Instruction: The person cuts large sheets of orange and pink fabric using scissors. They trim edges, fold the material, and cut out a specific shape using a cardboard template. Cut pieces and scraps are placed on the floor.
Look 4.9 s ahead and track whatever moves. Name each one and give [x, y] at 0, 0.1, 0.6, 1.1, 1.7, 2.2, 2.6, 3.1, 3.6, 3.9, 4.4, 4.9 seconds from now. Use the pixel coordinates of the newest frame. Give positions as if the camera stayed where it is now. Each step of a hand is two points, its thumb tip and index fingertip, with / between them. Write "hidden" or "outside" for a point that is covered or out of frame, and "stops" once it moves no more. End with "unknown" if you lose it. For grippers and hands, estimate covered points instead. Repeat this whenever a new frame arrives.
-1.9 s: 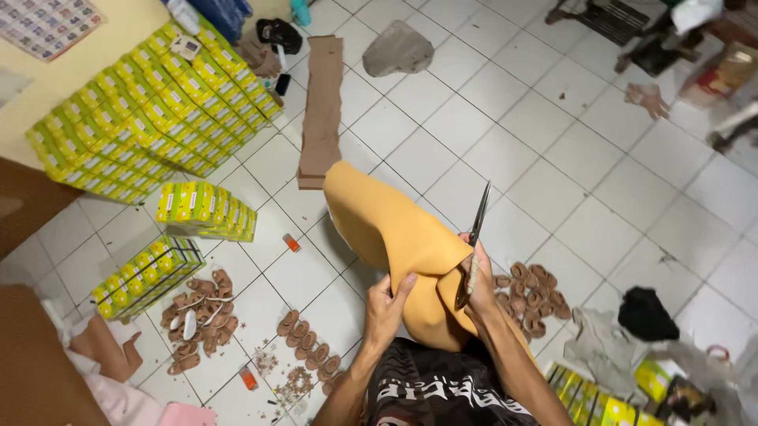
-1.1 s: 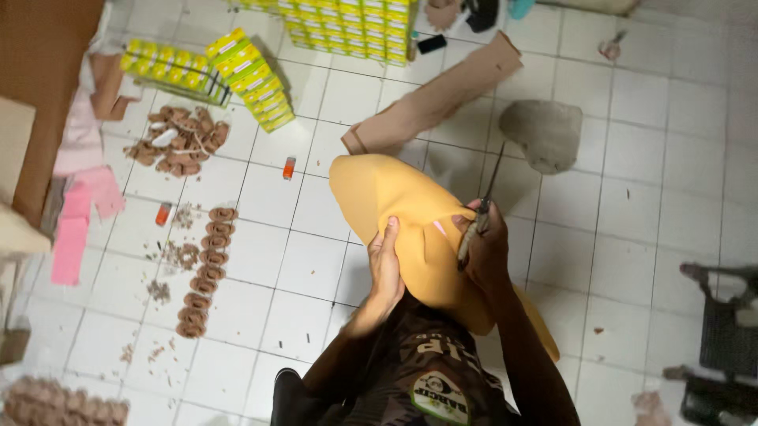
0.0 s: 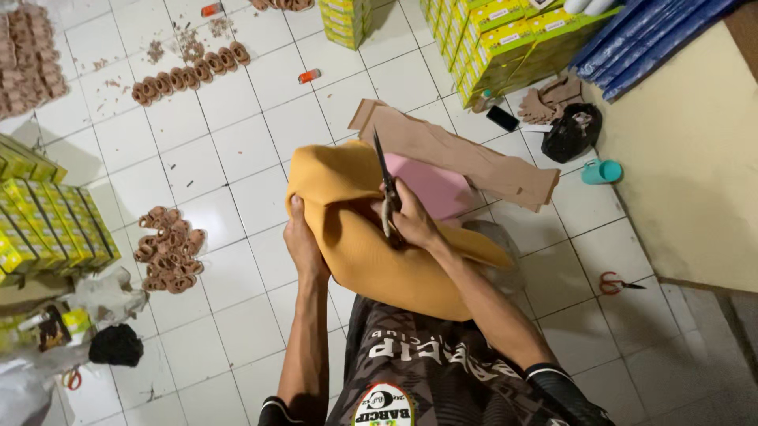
orange fabric sheet: [373, 237] [386, 237] [376, 232] [400, 297] [386, 389] [316, 388] [268, 322] [326, 296] [324, 303] stops
pink fabric sheet: [432, 187] [432, 187] [432, 187] [432, 187] [432, 187] [432, 187] [432, 187] [432, 187] [374, 240] [388, 246] [378, 247] [386, 199]
large dark scissors: [386, 187] [389, 204] [388, 235] [453, 269] [453, 310] [451, 237] [419, 205] [398, 214] [380, 216] [386, 217] [371, 198] [382, 166]
left hand: [298, 199]/[321, 196] [317, 212]/[336, 208] [385, 249]/[374, 246] [410, 331]/[393, 339] [373, 420]/[365, 420] [345, 379]/[329, 393] [341, 285]/[331, 274] [368, 248]/[363, 255] [342, 232]/[341, 237] [346, 233]/[336, 241] [381, 218]/[371, 217] [397, 215]/[390, 213]
right hand: [373, 204]/[380, 189] [372, 214]/[384, 206] [389, 247]/[388, 236] [454, 285]/[450, 274] [441, 327]/[444, 321] [446, 249]/[454, 244] [413, 218]/[421, 212] [383, 214]/[386, 215] [370, 227]/[372, 225] [379, 228]/[383, 223] [365, 206]/[360, 204] [369, 180]/[366, 175]

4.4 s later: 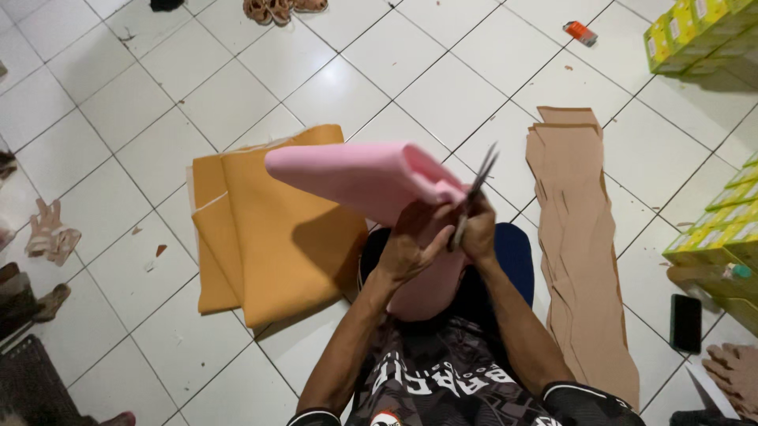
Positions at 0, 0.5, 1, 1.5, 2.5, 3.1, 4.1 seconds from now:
pink fabric sheet: [385, 195] [446, 153] [421, 155] [401, 154] [369, 230] [461, 169] [618, 72]
large dark scissors: [473, 196] [546, 185] [485, 180] [492, 137] [441, 181] [556, 193] [710, 225]
left hand: [444, 230]/[439, 210] [460, 261]/[456, 248] [408, 186]/[413, 168] [371, 185]/[373, 163] [341, 204]/[347, 194] [461, 200]/[431, 157] [686, 104]/[677, 85]
right hand: [453, 191]/[453, 180] [507, 174]/[514, 165] [450, 174]/[475, 164] [473, 128]/[475, 115] [432, 214]/[408, 169] [525, 192]/[513, 177] outside/[757, 170]

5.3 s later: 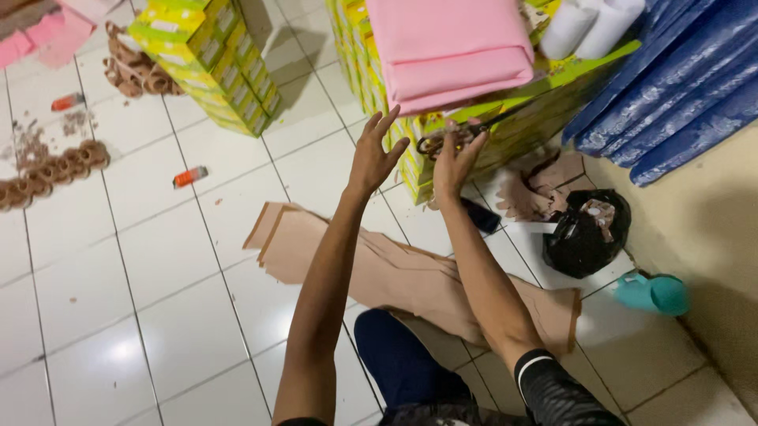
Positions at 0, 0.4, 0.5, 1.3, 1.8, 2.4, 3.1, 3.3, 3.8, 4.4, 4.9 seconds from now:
large dark scissors: [468, 131] [338, 302] [318, 343] outside outside outside [327, 332] [333, 346] [313, 357] outside outside
left hand: [425, 125]/[407, 75] [287, 364]/[274, 358] outside outside outside outside outside outside outside outside outside
right hand: [452, 90]/[488, 82] [310, 301]/[312, 286] [291, 356]/[297, 336] outside outside outside [302, 333]/[307, 327] [304, 352]/[317, 338] [298, 375]/[303, 355] outside outside

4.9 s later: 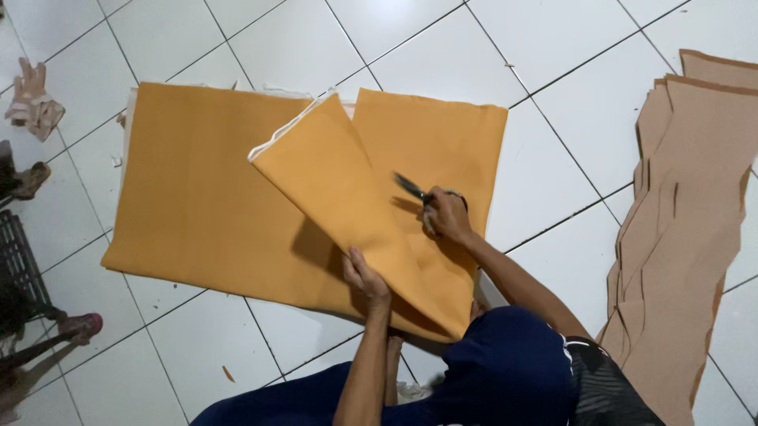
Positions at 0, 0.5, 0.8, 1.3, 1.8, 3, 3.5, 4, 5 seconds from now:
orange fabric sheet: [308, 204] [327, 191] [348, 191] [354, 195] [347, 206] [380, 204] [381, 204] [357, 216] [360, 216]
large dark scissors: [428, 198] [479, 180] [672, 212] [527, 151] [525, 156] [613, 179] [663, 251] [641, 242] [646, 227]
left hand: [351, 242]/[361, 233] [357, 230]/[337, 217] [354, 217]/[322, 207] [366, 224]/[321, 213] [360, 234]/[316, 225] [339, 234]/[294, 238] [337, 237]/[292, 240] [328, 239]/[285, 242] [402, 116]/[396, 85]
right hand: [414, 193]/[417, 176] [470, 166]/[473, 162] [662, 185]/[680, 189] [512, 146]/[518, 104] [511, 154]/[509, 134] [599, 177]/[611, 162] [645, 242]/[668, 241] [629, 243]/[635, 228] [629, 218]/[647, 211]

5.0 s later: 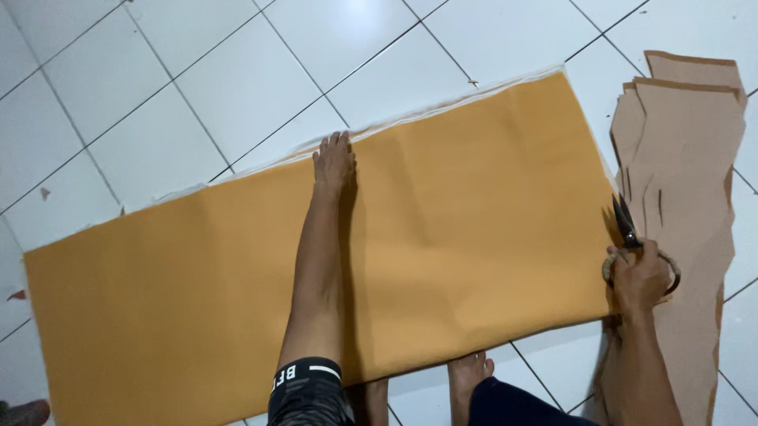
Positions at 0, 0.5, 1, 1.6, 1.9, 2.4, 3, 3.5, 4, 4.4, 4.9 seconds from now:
orange fabric sheet: [326, 260] [363, 238] [362, 245] [407, 198] [453, 158] [432, 156] [388, 164] [379, 166] [381, 177] [370, 182] [368, 185]
large dark scissors: [632, 243] [645, 244] [638, 246] outside outside [549, 169] [489, 250] [504, 243] stops
left hand: [361, 147]/[350, 114] [365, 129]/[352, 131] [328, 327]/[299, 293] [392, 237]/[352, 209] [497, 208]/[483, 181] [258, 289]/[235, 283] [209, 252]/[209, 260] [205, 240]/[201, 250] [194, 245]/[186, 249] [189, 234]/[192, 232] [191, 248]/[189, 268]
right hand: [614, 235]/[631, 226] [627, 234]/[652, 235] [626, 246]/[635, 242] outside outside [541, 189]/[550, 164] [469, 258]/[483, 252] [478, 221]/[498, 228] [481, 229]/[500, 231] [479, 228]/[495, 233] [478, 227]/[495, 235]

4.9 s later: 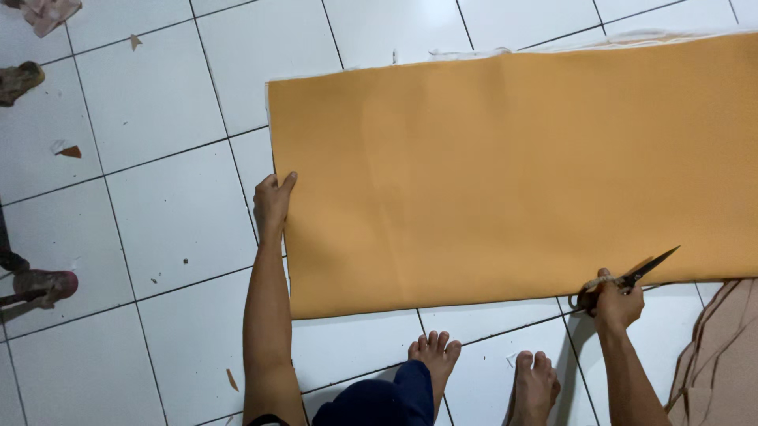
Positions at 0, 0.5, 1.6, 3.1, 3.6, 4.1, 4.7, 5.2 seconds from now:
orange fabric sheet: [519, 178] [519, 178] [434, 190] [591, 182] [570, 176] [591, 177] [579, 172] [570, 176]
large dark scissors: [625, 280] [629, 290] [539, 339] [742, 239] [534, 264] [556, 254] [490, 291] [423, 254]
left hand: [297, 173]/[288, 193] [299, 192]/[277, 194] [387, 337]/[393, 293] [481, 269]/[471, 241] [378, 235]/[362, 243] [384, 227]/[365, 230] [362, 216]/[383, 225] [354, 204]/[388, 211]
right hand: [603, 256]/[615, 270] [615, 258]/[627, 267] [539, 362]/[536, 346] [732, 254]/[748, 230] [527, 275]/[533, 253] [542, 258]/[553, 250] [501, 307]/[489, 284] [417, 259]/[421, 242]

